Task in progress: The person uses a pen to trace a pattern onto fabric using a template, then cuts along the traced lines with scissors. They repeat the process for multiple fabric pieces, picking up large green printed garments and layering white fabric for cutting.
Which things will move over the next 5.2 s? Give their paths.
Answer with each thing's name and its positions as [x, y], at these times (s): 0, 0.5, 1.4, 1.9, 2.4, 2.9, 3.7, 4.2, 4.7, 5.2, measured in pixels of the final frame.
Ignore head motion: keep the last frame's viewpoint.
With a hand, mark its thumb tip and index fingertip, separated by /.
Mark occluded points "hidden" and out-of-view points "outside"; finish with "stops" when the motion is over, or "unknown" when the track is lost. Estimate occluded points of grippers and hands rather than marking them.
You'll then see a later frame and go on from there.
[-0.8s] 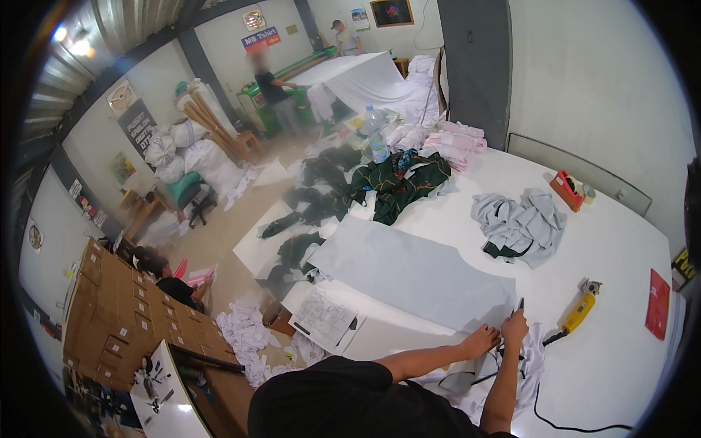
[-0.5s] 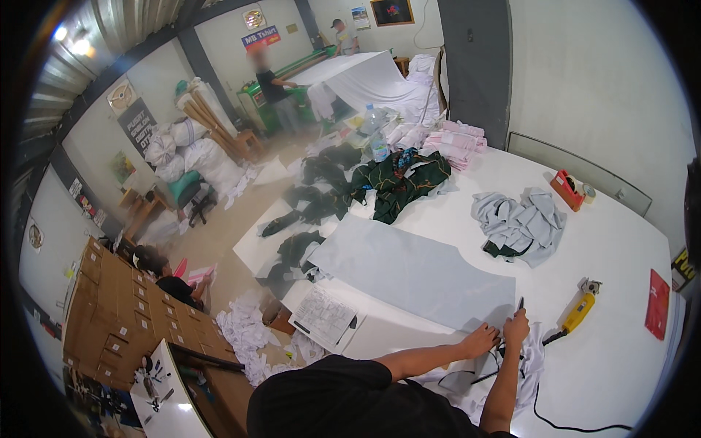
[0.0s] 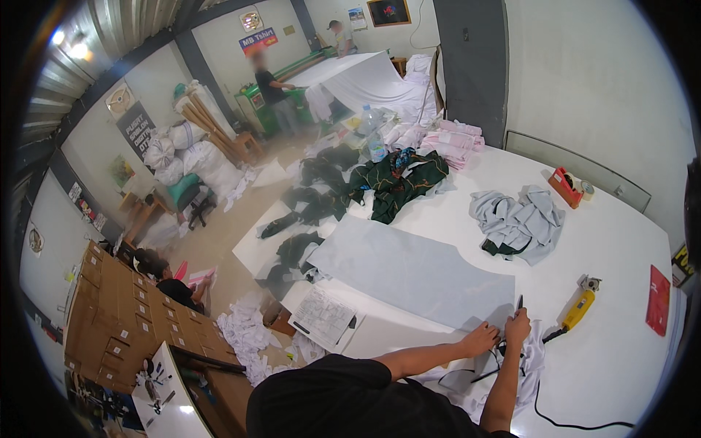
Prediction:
black scissors: [519, 308] [520, 308] [516, 328] stops
left hand: [490, 344]/[494, 340] [488, 349]/[491, 343] [485, 358]/[497, 340] [486, 358]/[498, 340] [488, 358]/[498, 341] [490, 359]/[499, 342] [487, 362]/[495, 343] stops
right hand: [512, 318]/[519, 314] [513, 320]/[518, 315] [505, 351]/[512, 346] [506, 349]/[515, 347] [517, 344]/[521, 345] [516, 341]/[519, 346] [513, 340]/[518, 344] stops

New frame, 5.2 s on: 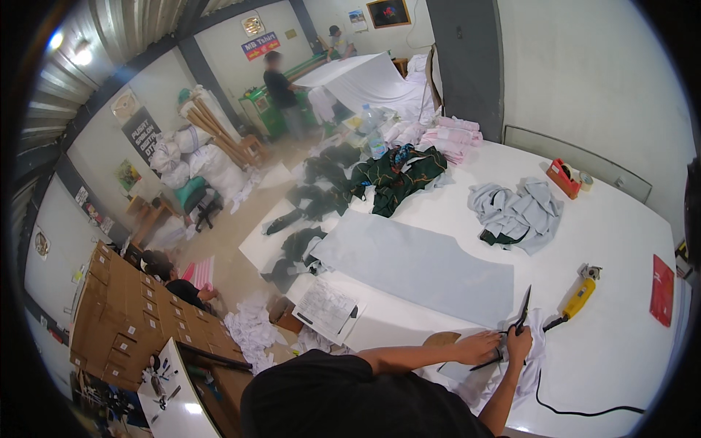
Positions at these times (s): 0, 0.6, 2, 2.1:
left hand: [489, 355]/[498, 339] [423, 368]/[435, 348] [421, 368]/[428, 358] [424, 366]/[431, 354]
right hand: [515, 328]/[522, 330] [510, 331]/[518, 328] [505, 347]/[513, 347] [503, 351]/[512, 352]

